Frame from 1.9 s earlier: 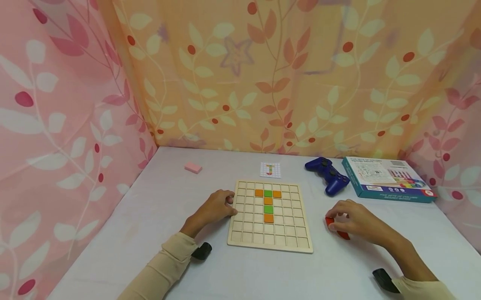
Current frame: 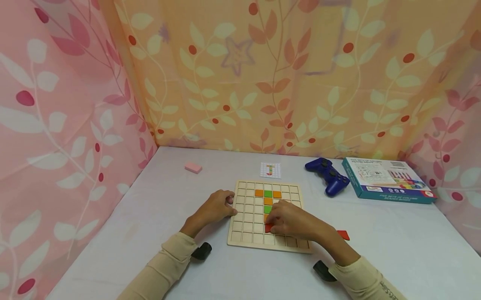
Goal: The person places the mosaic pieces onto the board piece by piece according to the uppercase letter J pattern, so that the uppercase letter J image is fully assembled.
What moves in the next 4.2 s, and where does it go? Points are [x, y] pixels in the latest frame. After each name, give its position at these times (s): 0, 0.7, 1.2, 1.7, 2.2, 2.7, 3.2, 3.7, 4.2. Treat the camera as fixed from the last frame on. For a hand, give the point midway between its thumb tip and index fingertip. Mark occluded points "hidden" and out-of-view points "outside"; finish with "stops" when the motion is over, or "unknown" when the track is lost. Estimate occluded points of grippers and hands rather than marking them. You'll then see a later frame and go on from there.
red quarter-circle mosaic piece: [343, 235] [343, 235] [343, 235] [343, 235] [335, 230] [305, 222] [276, 223] [260, 225] [257, 226]
right hand: [267, 230] [283, 224] [323, 227] [340, 235] [334, 233] [302, 225] [273, 227] [257, 230] [255, 230]

